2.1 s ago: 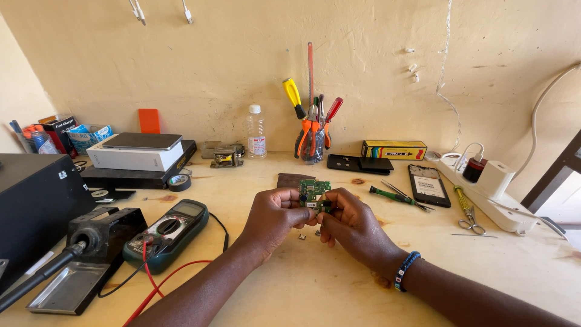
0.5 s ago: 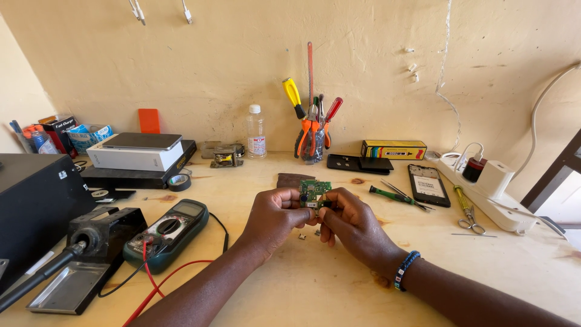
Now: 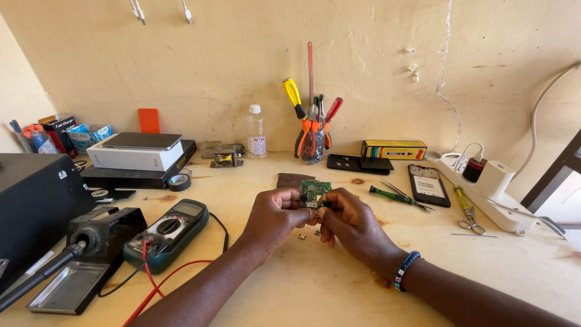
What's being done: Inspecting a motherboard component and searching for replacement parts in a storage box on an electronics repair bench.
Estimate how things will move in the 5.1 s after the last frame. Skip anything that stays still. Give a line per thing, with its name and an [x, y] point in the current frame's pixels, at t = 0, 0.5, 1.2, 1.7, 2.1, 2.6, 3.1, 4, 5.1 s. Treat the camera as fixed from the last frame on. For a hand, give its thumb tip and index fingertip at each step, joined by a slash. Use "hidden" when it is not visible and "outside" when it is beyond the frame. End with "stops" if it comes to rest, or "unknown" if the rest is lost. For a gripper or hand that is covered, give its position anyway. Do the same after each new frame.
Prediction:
tiny metal charging port connector: [311, 204] [311, 205] [312, 205] [312, 205] [311, 205] [311, 204] [311, 205] [307, 200] [337, 208]
left hand: [312, 213]/[319, 201] [314, 214]/[320, 202] [314, 214]/[320, 201] [313, 215]/[319, 202] [314, 214]/[319, 202] [312, 213]/[319, 202] [316, 213]/[318, 203] [310, 210]/[314, 199] [304, 192]/[307, 193]
right hand: [320, 210]/[318, 210] [320, 210]/[317, 210] [320, 210]/[317, 211] [321, 210]/[317, 209] [320, 210]/[316, 209] [320, 209]/[316, 209] [320, 210]/[317, 212] [322, 208]/[323, 195] [342, 211]/[337, 204]

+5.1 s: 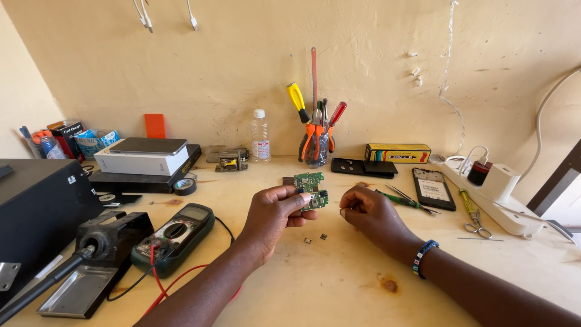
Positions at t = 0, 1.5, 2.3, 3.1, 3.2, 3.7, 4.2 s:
green phone circuit board: [310, 191] [312, 195] [318, 205] stops
left hand: [309, 195]/[312, 196] [308, 199]/[298, 180] [306, 205]/[310, 183] stops
right hand: [347, 214]/[342, 207] [333, 215]/[330, 186] [330, 223]/[330, 181] [328, 230]/[328, 187] stops

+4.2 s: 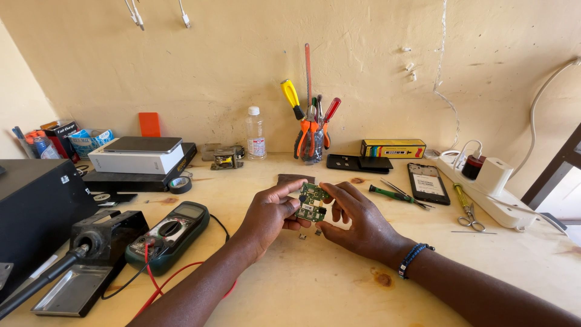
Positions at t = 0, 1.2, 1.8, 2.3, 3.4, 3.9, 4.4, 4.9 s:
green phone circuit board: [313, 202] [335, 186] [312, 230] stops
tiny metal charging port connector: hidden hidden hidden [334, 206] [314, 206] [314, 206] [314, 207] [317, 213]
left hand: [297, 200]/[304, 180] [311, 232]/[312, 230] [295, 222]/[297, 222] [288, 218]/[289, 218] [311, 206]/[312, 209] stops
right hand: [323, 225]/[324, 184] [344, 205]/[348, 171] [334, 219]/[328, 201] [337, 205]/[336, 203] [317, 211]/[318, 203] [319, 210]/[318, 204] [319, 210]/[317, 205] [320, 213]/[321, 212]

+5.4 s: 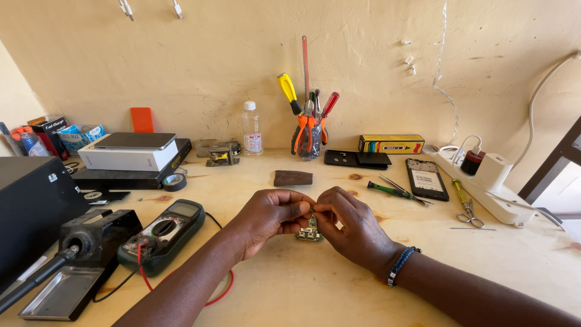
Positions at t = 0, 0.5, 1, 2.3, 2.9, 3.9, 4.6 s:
green phone circuit board: [310, 230] [310, 230] [310, 230] [310, 230] [310, 230] [310, 230] [306, 215]
tiny metal charging port connector: [312, 209] [311, 209] [311, 210] [313, 210] [313, 209] [335, 210] hidden
left hand: [308, 207]/[313, 203] [308, 207]/[313, 201] [307, 207]/[312, 201] [308, 207]/[313, 201] [308, 207]/[313, 202] [284, 214]/[289, 210] [286, 213]/[288, 214]
right hand: [316, 213]/[316, 210] [316, 214]/[317, 208] [316, 214]/[316, 207] [317, 213]/[319, 206] [316, 213]/[321, 206] [342, 203]/[341, 206] [312, 216]/[313, 218]

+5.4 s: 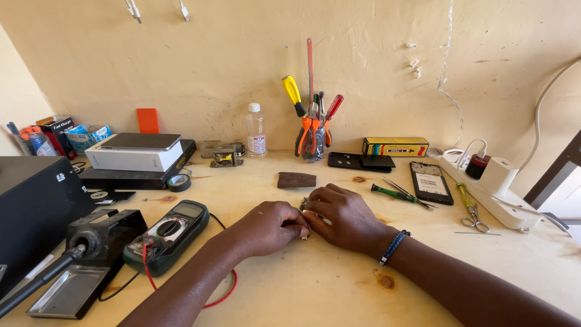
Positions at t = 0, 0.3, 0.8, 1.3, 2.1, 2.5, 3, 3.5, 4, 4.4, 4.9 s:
black-screen smartphone: [142, 141] [142, 141] [142, 141] [134, 140] [235, 170] [225, 176] [214, 181] stops
white Vivo Y03 phone box: [134, 156] [134, 156] [134, 156] [134, 156] [134, 156] [134, 156] [134, 156] [134, 151] [246, 173] [291, 205] [315, 201]
left hand: [302, 230]/[307, 233] [291, 218]/[295, 221] [186, 162]/[156, 136] [171, 157]/[151, 136] [261, 186]/[271, 185] [250, 196]/[253, 191] [194, 159]/[167, 131] [185, 153]/[164, 134] [286, 205]/[271, 171] [321, 257]/[318, 219] [320, 257]/[306, 210]
right hand: [303, 213]/[309, 212] [299, 224]/[307, 226] [305, 232]/[311, 240] [301, 233]/[303, 239] [300, 230]/[300, 237] [301, 230]/[299, 238] [301, 229]/[301, 237] [302, 225]/[299, 230] [316, 237]/[313, 240] [341, 189]/[326, 200] [345, 202]/[306, 193]

